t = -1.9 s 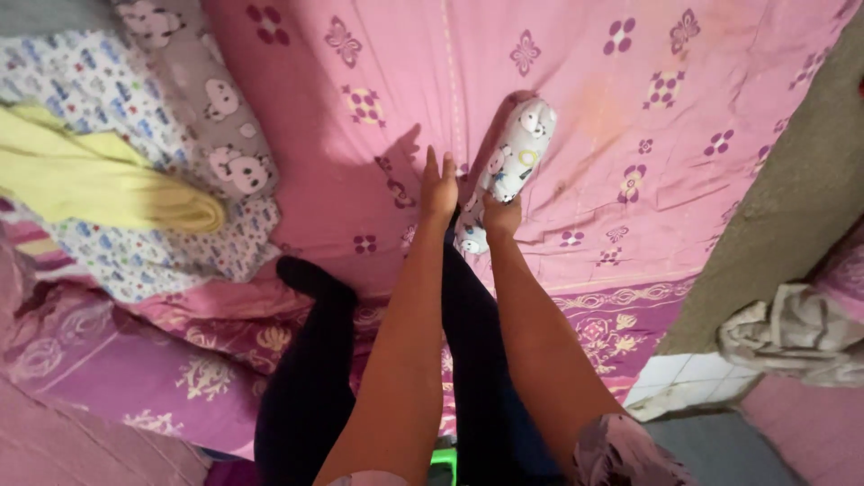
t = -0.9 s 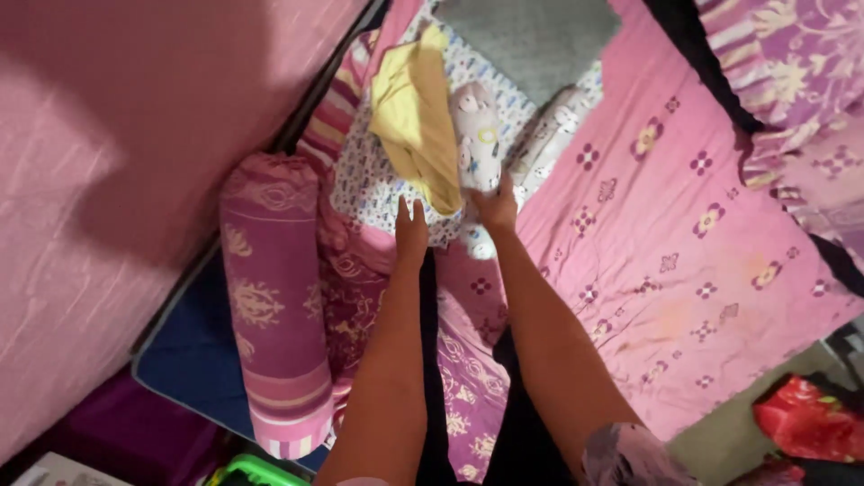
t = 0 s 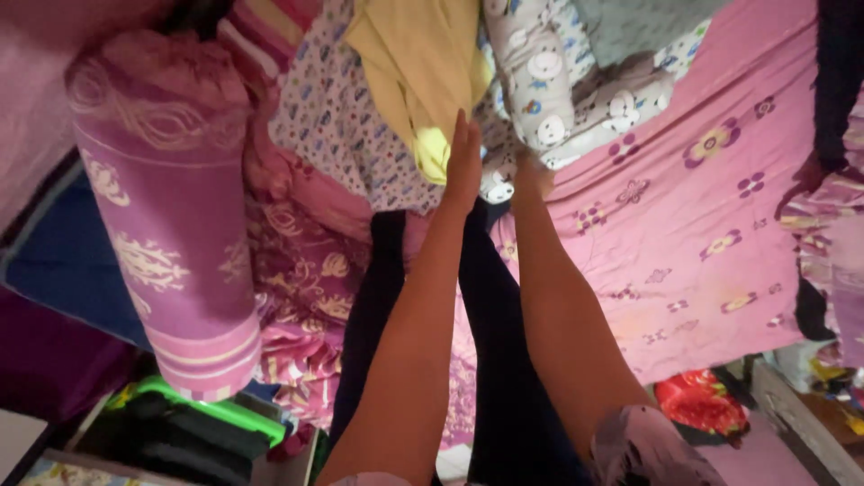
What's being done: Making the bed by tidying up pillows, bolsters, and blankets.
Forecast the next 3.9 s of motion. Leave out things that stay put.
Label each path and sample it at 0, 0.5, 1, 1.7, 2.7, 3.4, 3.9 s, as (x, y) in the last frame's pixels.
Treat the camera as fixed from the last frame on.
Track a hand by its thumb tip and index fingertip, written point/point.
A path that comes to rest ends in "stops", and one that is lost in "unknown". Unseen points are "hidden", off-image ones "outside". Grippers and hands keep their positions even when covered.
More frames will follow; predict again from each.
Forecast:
small grey panda-print bolster: (591, 124) (584, 136) (585, 148) (593, 120) (560, 59) stops
white patterned baby blanket: (365, 135) (365, 135) (365, 135) (365, 135) (359, 141) (461, 48) (452, 63)
yellow cloth: (416, 74) (416, 74) (416, 74) (416, 74) (416, 74) outside outside
left hand: (473, 127)/(461, 111) (485, 142)/(470, 126) (472, 163)/(469, 144) (459, 127)/(464, 104) (375, 183)/(341, 189) (542, 43)/outside (414, 123)/(390, 98)
right hand: (528, 143)/(551, 159) (482, 172)/(502, 156) (481, 198)/(498, 210) (508, 175)/(563, 185) (427, 182)/(449, 177) (591, 90)/(630, 78) (457, 114)/(502, 58)

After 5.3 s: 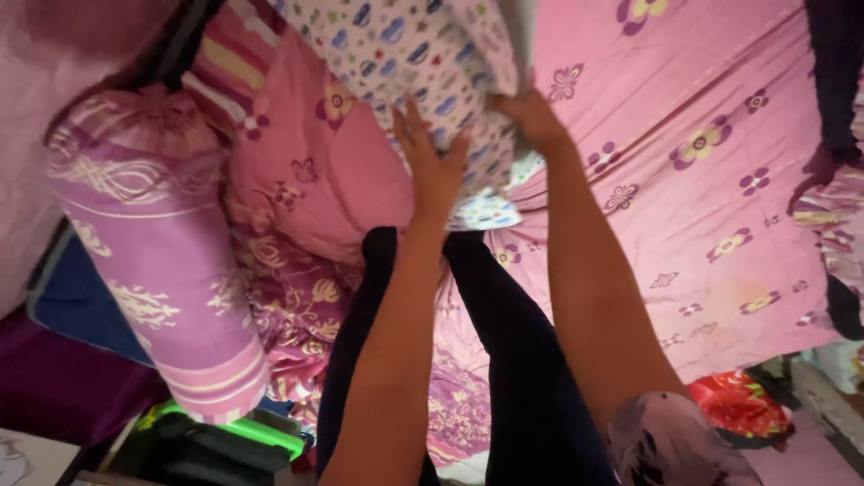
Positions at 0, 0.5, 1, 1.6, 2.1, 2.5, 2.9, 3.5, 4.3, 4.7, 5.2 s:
white patterned baby blanket: (412, 81) (473, 198) (520, 71) outside (521, 26) (598, 118) (617, 122) (531, 259) outside outside outside
flat grey baby pillow: (516, 47) (476, 66) outside outside (510, 13) (588, 96) (593, 142) (504, 283) outside outside outside
thin stick broom: hidden hidden outside outside outside outside (684, 131) outside outside outside outside
left hand: (466, 132)/(407, 98) (484, 167)/(539, 100) (510, 27)/(506, 31) outside (550, 42)/(550, 39) (587, 124)/(602, 81) (582, 144)/(588, 97) (487, 239)/(493, 230) outside outside outside
right hand: (489, 99)/(500, 82) (476, 161)/(490, 127) (522, 63)/(524, 30) outside outside outside (551, 105)/(529, 86) (504, 316)/(519, 275) outside outside outside

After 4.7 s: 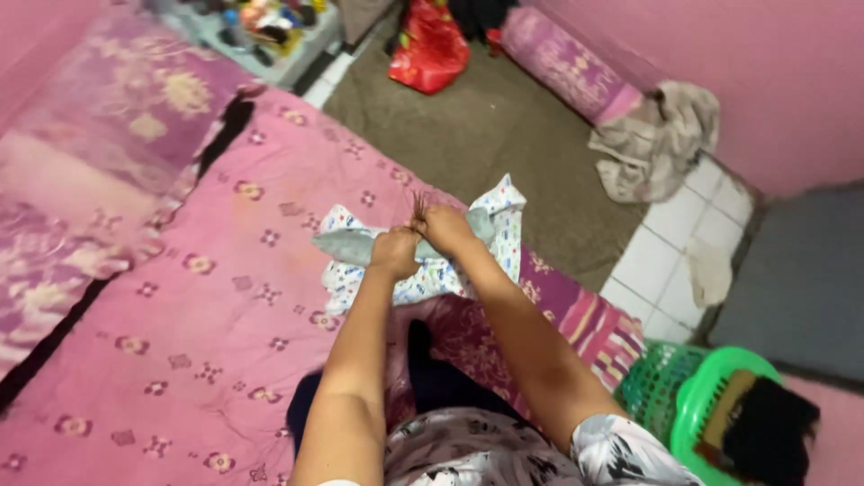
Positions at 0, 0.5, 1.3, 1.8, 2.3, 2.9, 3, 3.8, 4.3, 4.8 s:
white patterned baby blanket: (429, 263) (494, 216) (567, 173) (652, 183) (715, 175) (728, 187) stops
flat grey baby pillow: (391, 243) (483, 175) (586, 126) (680, 137) (723, 137) (721, 158) (710, 161) (713, 149) (728, 145) (728, 145)
thin stick broom: (420, 211) (520, 155) (642, 110) (733, 126) (780, 109) (753, 124) (738, 127) (715, 112) hidden hidden
left hand: (410, 263)/(418, 242) (488, 204)/(496, 174) (569, 152)/(585, 146) (659, 164)/(667, 163) (714, 169)/(715, 158) (710, 176)/(700, 169) (698, 180)/(690, 174) (674, 160)/(656, 150) (679, 161)/(673, 150) (681, 114)/(662, 116)
right hand: (412, 224)/(421, 222) (494, 170)/(503, 179) (595, 134)/(590, 142) (686, 151)/(683, 164) (724, 145)/(722, 149) (724, 147)/(722, 150) (714, 149)/(712, 152) (683, 137)/(687, 129) (709, 141)/(708, 140) (714, 144)/(701, 151)

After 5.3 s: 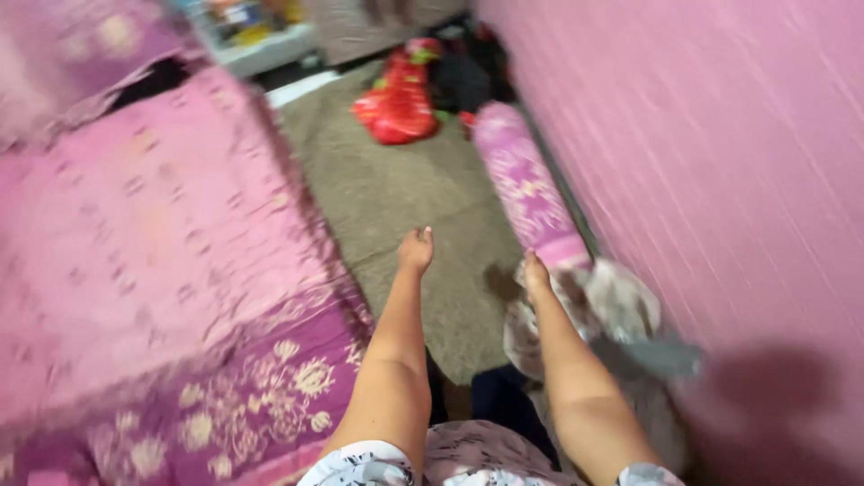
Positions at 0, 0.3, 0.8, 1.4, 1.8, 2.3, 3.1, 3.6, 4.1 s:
left hand: (428, 225)/(417, 225) (296, 258)/(291, 260) (199, 333)/(202, 341) (133, 461)/(146, 463) outside outside outside outside outside
right hand: (530, 247)/(525, 251) (404, 211)/(413, 218) (268, 194)/(282, 200) (150, 306)/(171, 303) (56, 410)/(87, 398) outside/(18, 430) outside/(58, 479) outside outside

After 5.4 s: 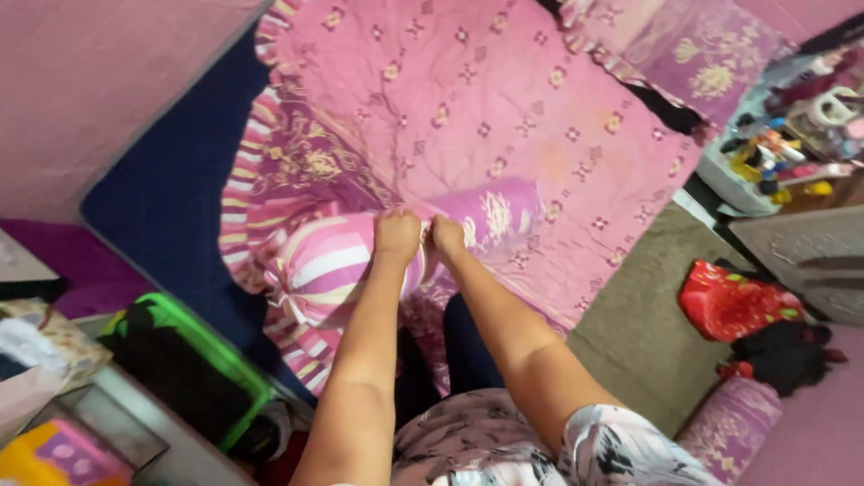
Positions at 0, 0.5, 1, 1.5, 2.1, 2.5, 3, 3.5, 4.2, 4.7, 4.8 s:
large purple floral bolster: (412, 246) (462, 275) (485, 292) (545, 335) (757, 465) outside outside outside outside outside hidden
left hand: (415, 230)/(411, 229) (474, 248)/(467, 247) (475, 268)/(474, 267) (569, 302)/(556, 302) (755, 443)/(746, 436) outside outside outside (679, 345)/(661, 332) (604, 263)/(587, 257) (606, 247)/(588, 241)
right hand: (435, 217)/(430, 228) (482, 238)/(484, 252) (495, 266)/(492, 268) (574, 304)/(570, 305) (753, 443)/(742, 442) outside outside outside (757, 358)/(735, 348) (718, 254)/(695, 248) (711, 231)/(691, 226)

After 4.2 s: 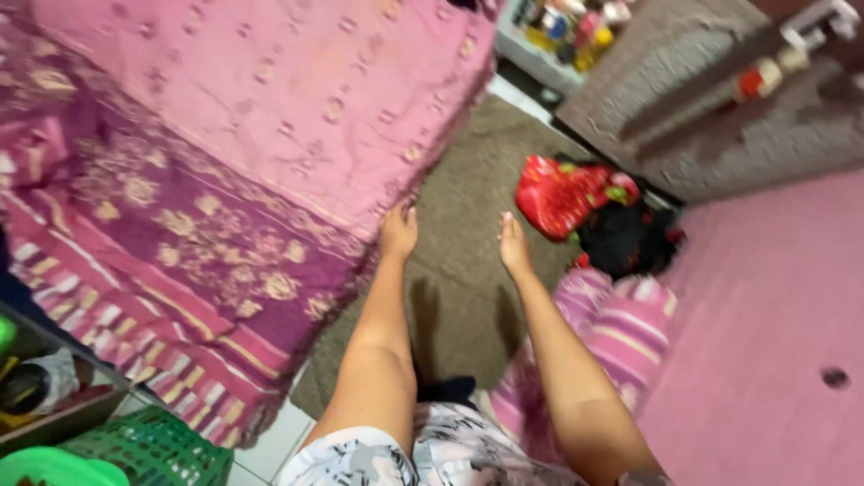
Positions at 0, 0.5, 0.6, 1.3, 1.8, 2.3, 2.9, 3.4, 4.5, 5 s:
left hand: (413, 206)/(402, 198) (304, 118)/(300, 120) (300, 98)/(294, 101) outside outside outside outside outside outside outside
right hand: (510, 215)/(503, 214) (428, 94)/(430, 102) (421, 71)/(423, 77) outside outside outside outside outside outside outside

